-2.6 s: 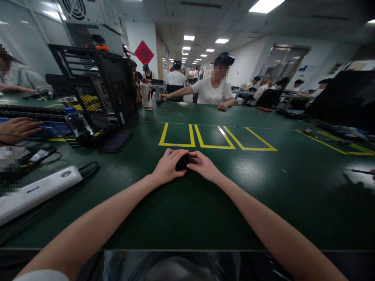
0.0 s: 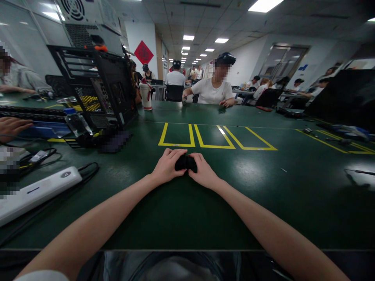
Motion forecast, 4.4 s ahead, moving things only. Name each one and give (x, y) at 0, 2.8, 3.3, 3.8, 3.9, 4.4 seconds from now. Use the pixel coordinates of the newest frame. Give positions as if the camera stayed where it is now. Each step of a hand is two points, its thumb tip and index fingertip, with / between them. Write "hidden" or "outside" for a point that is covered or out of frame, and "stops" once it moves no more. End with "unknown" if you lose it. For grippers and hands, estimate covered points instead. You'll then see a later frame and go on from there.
black computer mouse: (185, 162) hidden hidden (95, 202) (123, 189) (189, 153)
right hand: (191, 170)/(188, 157) (233, 198)/(233, 185) (271, 196)/(269, 190) (255, 194)/(252, 189) (238, 193)/(233, 188) (192, 151)/(191, 149)

